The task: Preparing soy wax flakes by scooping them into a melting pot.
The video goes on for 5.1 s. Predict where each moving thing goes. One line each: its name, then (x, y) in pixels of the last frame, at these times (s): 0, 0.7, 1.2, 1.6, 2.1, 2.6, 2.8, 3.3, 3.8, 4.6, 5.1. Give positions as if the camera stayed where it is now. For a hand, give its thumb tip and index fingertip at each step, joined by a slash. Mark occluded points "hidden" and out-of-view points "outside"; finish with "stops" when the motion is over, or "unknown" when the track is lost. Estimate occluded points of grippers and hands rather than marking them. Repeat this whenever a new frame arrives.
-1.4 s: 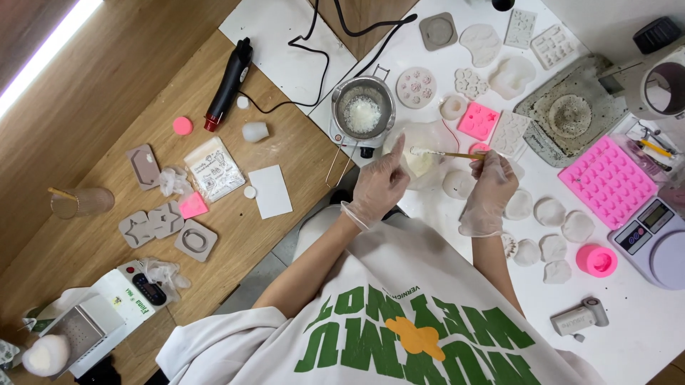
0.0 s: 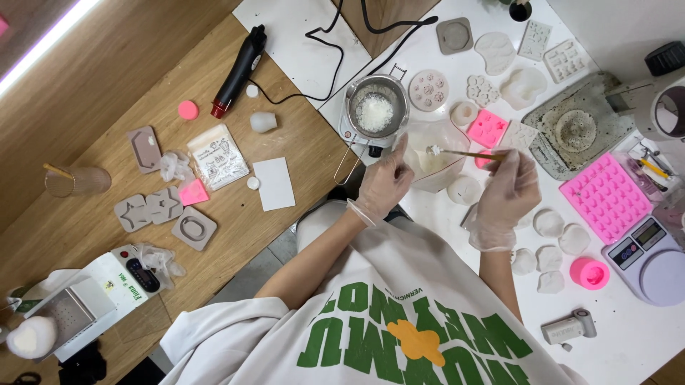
clear zip bag of wax flakes: (435, 156) (426, 155) (432, 157) (428, 153) (419, 157) (431, 158) (435, 157) (432, 157) (433, 160) (422, 157) (427, 156)
small spoon with yellow handle: (467, 154) (440, 163) (460, 161) (469, 150) (414, 94) (464, 141) (456, 160) (444, 161) (456, 160) (429, 106) (444, 115)
left hand: (407, 172)/(407, 135) (423, 174)/(430, 136) (410, 174)/(414, 135) (400, 170)/(399, 134) (401, 172)/(399, 139) (402, 172)/(403, 133) (419, 174)/(426, 135) (423, 176)/(434, 139) (409, 176)/(414, 136) (400, 174)/(396, 145) (399, 172)/(397, 139)
right hand: (512, 148)/(498, 150) (467, 163)/(458, 161) (502, 163)/(491, 164) (513, 155)/(505, 154) (443, 93)/(439, 91) (513, 140)/(503, 138) (470, 160)/(471, 162) (471, 158)/(460, 158) (495, 160)/(485, 160) (472, 99)/(461, 98) (480, 123)/(473, 115)

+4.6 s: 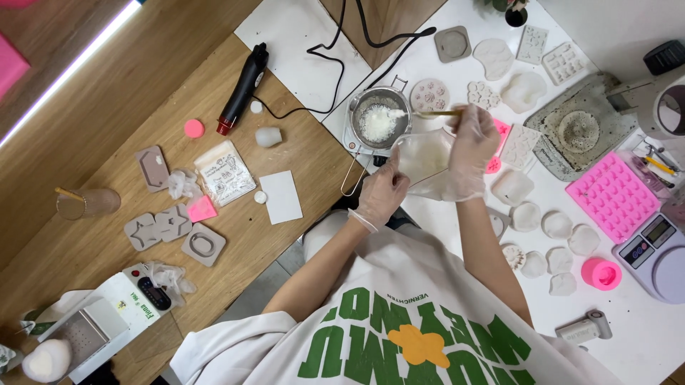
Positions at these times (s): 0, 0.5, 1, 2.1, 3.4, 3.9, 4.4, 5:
small spoon with yellow handle: (428, 113) (444, 122) (444, 163) (465, 157) (443, 163) (443, 158) (447, 159) (459, 156)
left hand: (403, 181)/(398, 153) (402, 179)/(399, 147) (425, 183)/(430, 142) (398, 179)/(393, 149) (412, 181)/(417, 142) (412, 180)/(418, 142) (420, 178)/(426, 140) (409, 179)/(415, 140)
right hand: (471, 106)/(460, 105) (479, 129)/(472, 122) (463, 161)/(458, 162) (512, 154)/(502, 157) (457, 160)/(459, 151) (449, 162)/(453, 154) (469, 149)/(463, 150) (503, 145)/(491, 148)

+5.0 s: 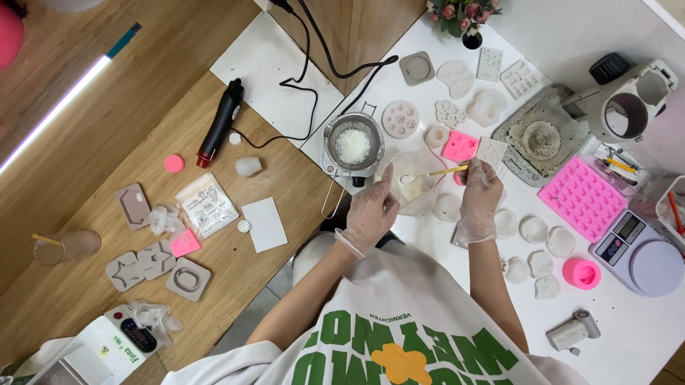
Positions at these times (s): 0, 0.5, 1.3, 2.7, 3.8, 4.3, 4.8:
small spoon with yellow handle: (437, 173) (444, 152) (448, 161) (451, 167) (457, 173) (437, 180) (447, 177)
left hand: (391, 199)/(392, 162) (386, 199)/(381, 164) (389, 199)/(385, 167) (390, 195)/(386, 160) (399, 200)/(394, 164) (424, 199)/(427, 162) (412, 198)/(413, 159)
right hand: (476, 160)/(465, 163) (484, 134)/(472, 139) (487, 152)/(479, 154) (496, 155)/(487, 160) (492, 167)/(482, 172) (455, 172)/(448, 174) (488, 172)/(476, 174)

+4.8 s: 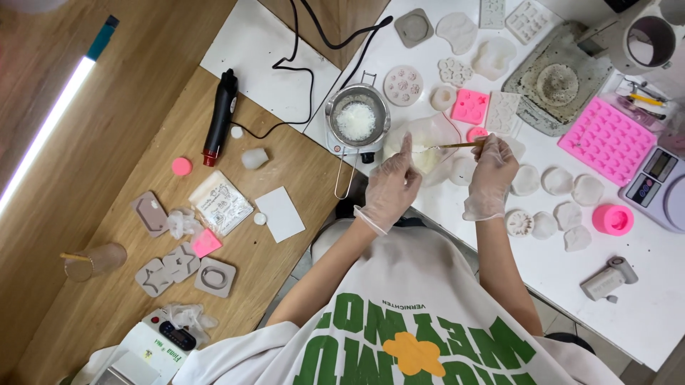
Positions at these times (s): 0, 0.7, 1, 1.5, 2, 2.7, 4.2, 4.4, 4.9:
small spoon with yellow handle: (449, 147) (435, 112) (378, 100) (447, 153) (448, 151) (470, 150) (443, 155) (448, 152) (457, 148)
left hand: (412, 173)/(409, 131) (393, 174)/(384, 145) (396, 175)/(387, 146) (401, 176)/(393, 137) (431, 171)/(428, 131) (414, 177)/(409, 137) (433, 173)/(429, 133) (434, 172)/(430, 131) (418, 172)/(415, 131)
right hand: (493, 136)/(480, 140) (477, 97)/(463, 102) (383, 97)/(387, 100) (472, 144)/(469, 148) (469, 141)/(460, 145) (514, 146)/(506, 150) (458, 149)/(456, 152) (470, 144)/(463, 147) (500, 141)/(488, 145)

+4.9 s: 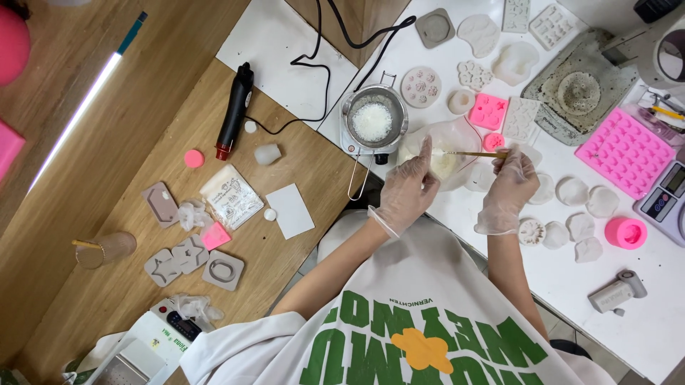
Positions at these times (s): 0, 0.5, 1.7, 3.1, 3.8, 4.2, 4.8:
clear zip bag of wax flakes: (442, 154) (441, 156) (436, 148) (462, 162) (448, 170) (449, 163) (438, 168)
small spoon with yellow handle: (471, 153) (488, 145) (398, 125) stops
left hand: (429, 176)/(429, 134) (418, 179)/(408, 143) (437, 192)/(428, 176) (438, 201)/(408, 137) (431, 172)/(423, 181) (426, 163)/(428, 166) (416, 166)/(411, 159)
right hand: (516, 148)/(502, 151) (544, 140)/(531, 143) (490, 95)/(461, 87) (495, 193)/(512, 145) (467, 171)/(470, 168) (460, 161)/(491, 110) (444, 164)/(437, 142)

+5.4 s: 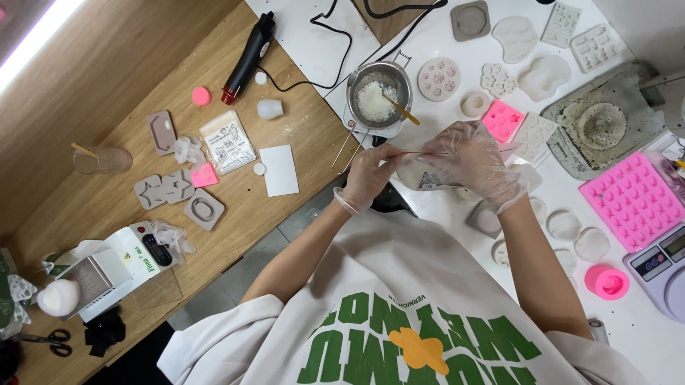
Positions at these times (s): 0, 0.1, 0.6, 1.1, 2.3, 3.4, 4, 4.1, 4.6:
clear zip bag of wax flakes: (431, 167) (427, 164) (425, 162) (426, 168) (430, 168) (452, 164) (457, 158) (457, 158) (484, 168)
left hand: (410, 157)/(407, 157) (408, 156)/(405, 156) (397, 157)/(397, 149) (399, 156)/(398, 152) (412, 158)/(413, 154) (412, 154)/(411, 152) (417, 154)/(416, 152) (416, 157)/(429, 144) (500, 156)/(495, 145)
right hand: (422, 163)/(425, 147) (419, 158)/(419, 141) (433, 160)/(430, 140) (438, 161)/(434, 146) (424, 162)/(422, 156) (488, 153)/(496, 139) (506, 151)/(507, 140) stops

